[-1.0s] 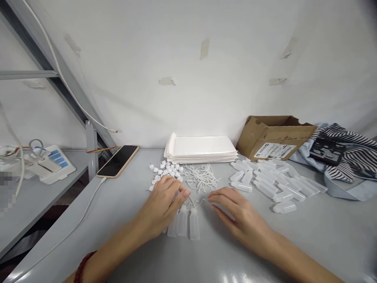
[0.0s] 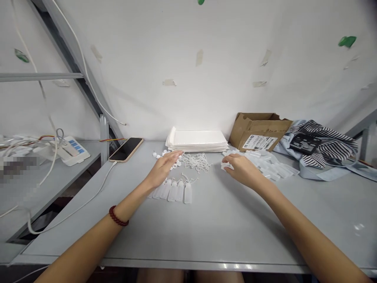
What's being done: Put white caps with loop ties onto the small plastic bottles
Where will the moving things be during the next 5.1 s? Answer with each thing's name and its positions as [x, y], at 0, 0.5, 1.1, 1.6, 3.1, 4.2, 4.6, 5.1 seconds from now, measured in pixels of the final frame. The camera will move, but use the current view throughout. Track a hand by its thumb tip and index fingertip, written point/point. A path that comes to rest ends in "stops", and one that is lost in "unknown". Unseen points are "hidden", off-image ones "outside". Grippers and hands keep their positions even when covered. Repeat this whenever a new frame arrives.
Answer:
small translucent plastic bottle: [227, 166] [226, 170] [200, 180] [199, 179] [197, 184] [199, 186] [200, 186] [199, 183]
white plastic loop tie: hidden [175, 142] [189, 164] [201, 172] [207, 175] [205, 177] [203, 176] [204, 173]
left hand: [179, 155]/[186, 152] [175, 144]/[179, 139] [188, 169]/[188, 167] [192, 178]/[197, 177] [196, 185]/[201, 177] [196, 189]/[196, 188] [198, 187]/[197, 185] [201, 198]/[198, 170]
right hand: [227, 167]/[222, 164] [229, 171]/[225, 172] [204, 185]/[196, 177] [204, 187]/[196, 178] [201, 191]/[202, 185] [198, 189]/[209, 184] [201, 183]/[205, 173] [201, 180]/[204, 179]

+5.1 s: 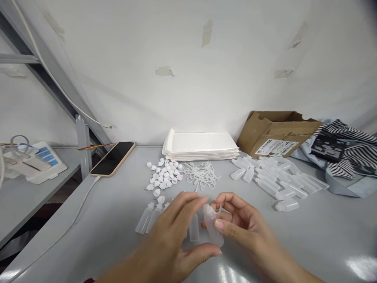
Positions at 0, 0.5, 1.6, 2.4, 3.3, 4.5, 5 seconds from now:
small translucent plastic bottle: [213, 226] [204, 222] [202, 224] [211, 222] stops
small translucent plastic bottle: [238, 173] [238, 173] [238, 173] [238, 173] [236, 175] [232, 192] [232, 197]
white plastic loop tie: [221, 209] [211, 210] [213, 227] [209, 238] hidden hidden hidden
white plastic loop tie: hidden hidden hidden hidden hidden [182, 178] [213, 190]
left hand: [216, 248]/[211, 202] [202, 229]/[206, 200] [206, 245]/[205, 209] [194, 206]/[196, 191] [185, 175]/[188, 168] [184, 187]/[189, 172] [195, 194]/[197, 192]
right hand: [216, 220]/[218, 210] [211, 215]/[215, 229] [207, 217]/[205, 216] [224, 193]/[221, 201] [247, 180]/[229, 177] [231, 199]/[222, 187] unknown

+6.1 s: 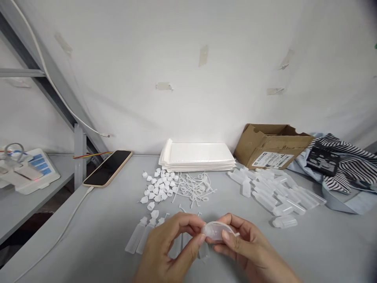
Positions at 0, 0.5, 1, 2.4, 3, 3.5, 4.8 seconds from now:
small translucent plastic bottle: [217, 231] [217, 233] [215, 234] [212, 247] [214, 249] [213, 249] [210, 238]
white plastic loop tie: [220, 223] [219, 222] [200, 213] [218, 220] [223, 216] [223, 216] [219, 210]
left hand: [199, 235]/[205, 231] [201, 237]/[209, 231] [200, 225]/[209, 228] [211, 257]/[218, 237] [221, 267]/[217, 231] [212, 256]/[215, 228] [199, 235]/[201, 209]
right hand: [221, 230]/[217, 232] [220, 230]/[218, 233] [218, 232]/[217, 235] [215, 273]/[217, 249] [212, 270]/[220, 246] [211, 256]/[224, 248] [207, 235]/[205, 227]

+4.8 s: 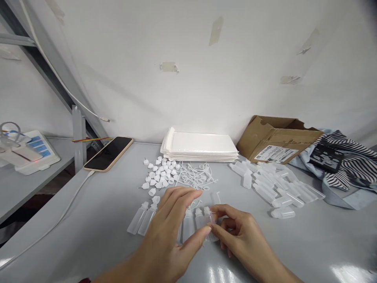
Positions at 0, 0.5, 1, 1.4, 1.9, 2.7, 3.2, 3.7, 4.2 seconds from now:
small translucent plastic bottle: [210, 224] [208, 226] [206, 232] [209, 239] stops
small translucent plastic bottle: [237, 169] [237, 169] [237, 169] [237, 169] [237, 169] [229, 169] [231, 177] [226, 205] [230, 214]
white plastic loop tie: [219, 199] [212, 200] [216, 206] [218, 210] stops
white plastic loop tie: hidden hidden hidden hidden hidden [179, 170] [184, 177] [184, 196] [182, 190]
left hand: [201, 221]/[204, 196] [186, 200]/[191, 184] [182, 198]/[191, 188] [198, 212]/[200, 193] [188, 190]/[192, 177] [164, 163]/[180, 164] [167, 167]/[182, 168] [189, 191]/[188, 185] [193, 191]/[195, 198]
right hand: [207, 221]/[205, 214] [207, 219]/[204, 216] [206, 225]/[204, 223] [235, 187]/[235, 186] [234, 189]/[235, 182] [231, 183]/[223, 174] [235, 185]/[228, 181] [232, 215]/[224, 207] [233, 221]/[229, 210]

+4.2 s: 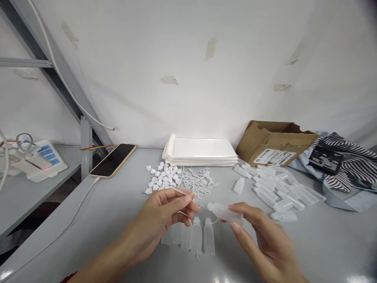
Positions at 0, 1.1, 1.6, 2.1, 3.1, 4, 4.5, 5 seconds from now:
small translucent plastic bottle: [226, 214] [213, 224] [216, 230] [223, 235] [213, 251] [216, 237] [222, 225] [217, 232]
white plastic loop tie: [183, 193] [188, 201] [200, 219] [222, 207] [221, 207] [237, 208] [235, 200] [228, 207]
left hand: [193, 194]/[196, 201] [202, 208]/[199, 219] [205, 209]/[207, 225] [212, 221]/[210, 219] [208, 232]/[208, 224] [206, 223]/[208, 213] [194, 199]/[199, 202] [191, 196]/[195, 201]
right hand: [233, 223]/[228, 212] [220, 236]/[220, 228] [224, 247]/[221, 237] unknown

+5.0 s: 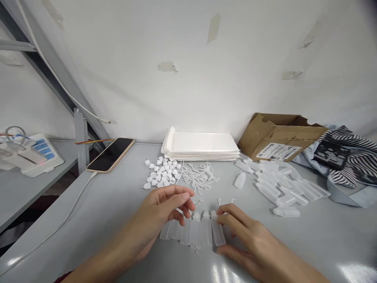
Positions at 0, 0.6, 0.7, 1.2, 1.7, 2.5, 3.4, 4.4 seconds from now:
white plastic loop tie: [229, 203] [228, 200] [227, 200] [227, 199] [229, 201] hidden hidden [224, 214]
left hand: [190, 192]/[195, 197] [216, 261]/[212, 210] [216, 264]/[213, 212] [204, 238]/[210, 211] [201, 233]/[212, 209] [200, 233]/[213, 211] [197, 239]/[210, 208] [169, 183]/[178, 180]
right hand: [223, 242]/[214, 230] [224, 236]/[215, 229] [224, 237]/[214, 228] [222, 240]/[211, 223] [223, 240]/[210, 218] [220, 240]/[207, 211] [221, 239]/[206, 211] [254, 184]/[236, 175]

